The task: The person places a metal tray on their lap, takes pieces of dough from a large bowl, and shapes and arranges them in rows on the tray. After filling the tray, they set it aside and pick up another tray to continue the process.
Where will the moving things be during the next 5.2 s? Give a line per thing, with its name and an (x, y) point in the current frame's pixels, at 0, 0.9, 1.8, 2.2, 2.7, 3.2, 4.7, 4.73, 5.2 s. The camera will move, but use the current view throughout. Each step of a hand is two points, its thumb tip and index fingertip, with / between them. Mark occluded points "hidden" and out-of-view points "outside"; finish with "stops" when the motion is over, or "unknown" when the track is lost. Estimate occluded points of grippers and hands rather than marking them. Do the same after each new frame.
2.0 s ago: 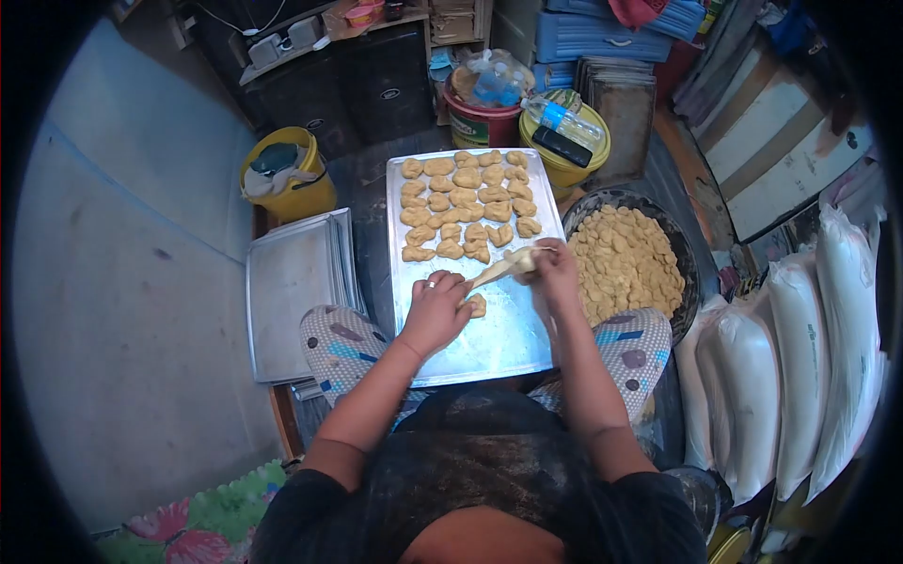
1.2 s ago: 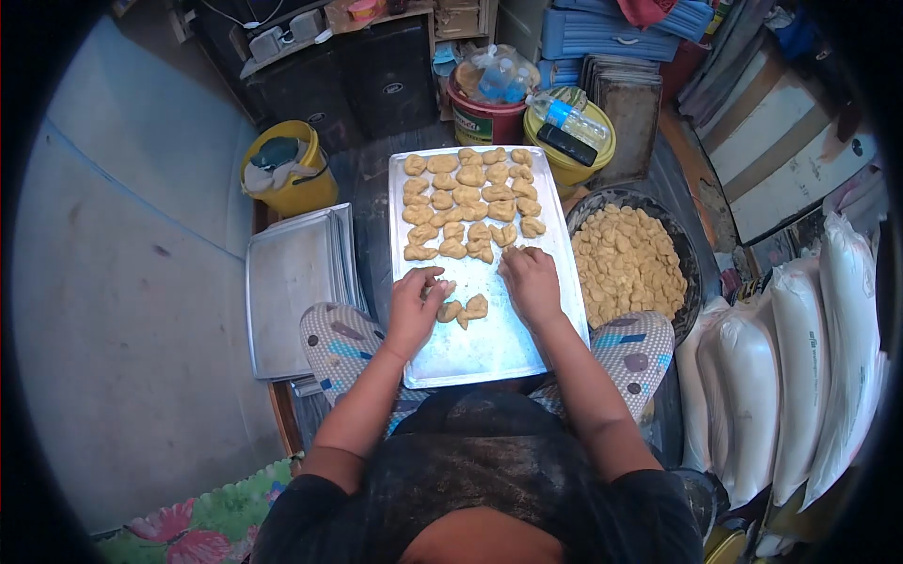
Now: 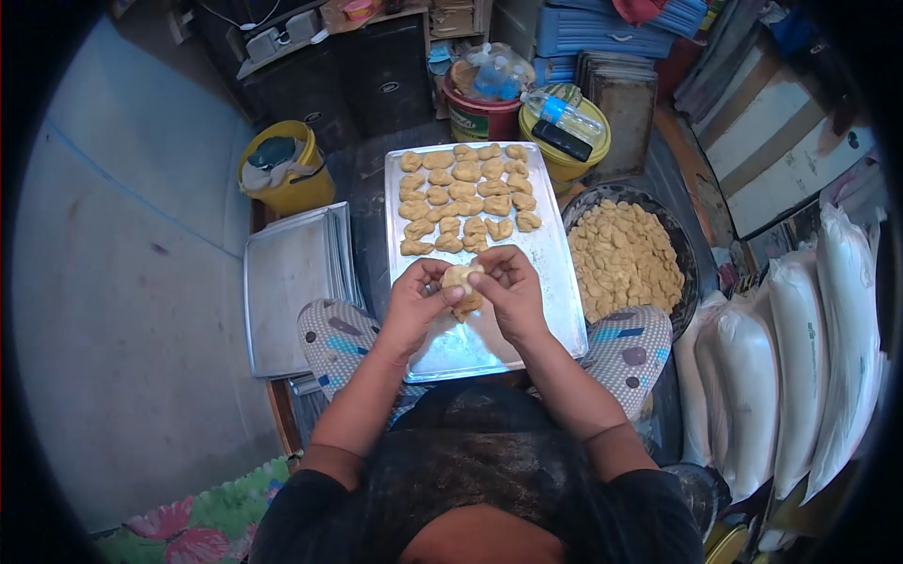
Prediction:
pale dough piece: (460, 279) (469, 292) (490, 300) (598, 308) hidden hidden hidden hidden hidden
rounded tan dough piece: hidden hidden hidden hidden hidden hidden (546, 261) (530, 255) (527, 236)
left hand: (462, 290)/(454, 267) (454, 292)/(457, 273) (489, 292)/(486, 281) (608, 293)/(605, 269) (674, 447)/(677, 427) (653, 455)/(648, 444) (503, 253)/(504, 244) (503, 254)/(503, 243) (460, 314)/(460, 285)
right hand: (470, 276)/(480, 252) (464, 305)/(469, 287) (497, 287)/(501, 276) (603, 315)/(602, 290) (708, 478)/(703, 479) (628, 517)/(641, 519) (563, 257)/(557, 241) (555, 255)/(550, 240) (534, 246)/(538, 227)

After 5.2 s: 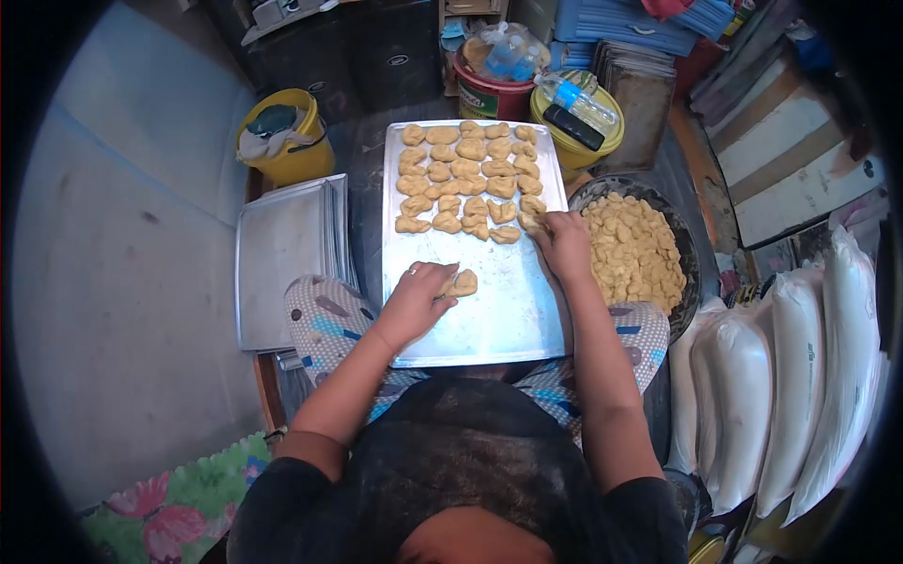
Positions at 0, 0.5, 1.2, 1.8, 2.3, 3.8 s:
small tan dough piece: (446, 288) (417, 252) (409, 246) stops
irregular tan dough piece: (464, 283) (448, 252) (445, 248) stops
left hand: (454, 299)/(456, 268) (417, 264)/(416, 240) (478, 241)/(480, 218) (419, 229)/(406, 209) (415, 211)/(410, 196) (448, 259)/(436, 224)
right hand: (537, 232)/(543, 213) (447, 255)/(451, 246) (505, 230)/(503, 219) (483, 236)/(477, 217) (454, 232)/(450, 217) (530, 230)/(537, 204)

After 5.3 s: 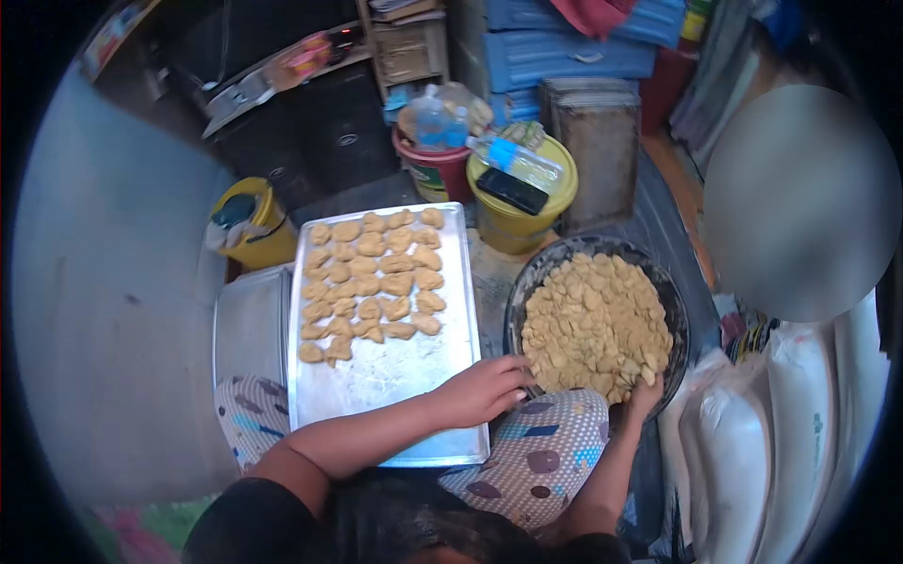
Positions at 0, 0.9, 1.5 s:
handful of tan dough pieces: (638, 375) (338, 411) (353, 419)
small tan dough piece: hidden (307, 382) (327, 365)
tan dough lump: hidden (358, 401) (404, 392)
left hand: (520, 393)/(530, 379) (318, 381)/(313, 376) (342, 392)/(344, 371)
right hand: (638, 375)/(650, 358) (351, 418)/(348, 381) (403, 396)/(400, 377)

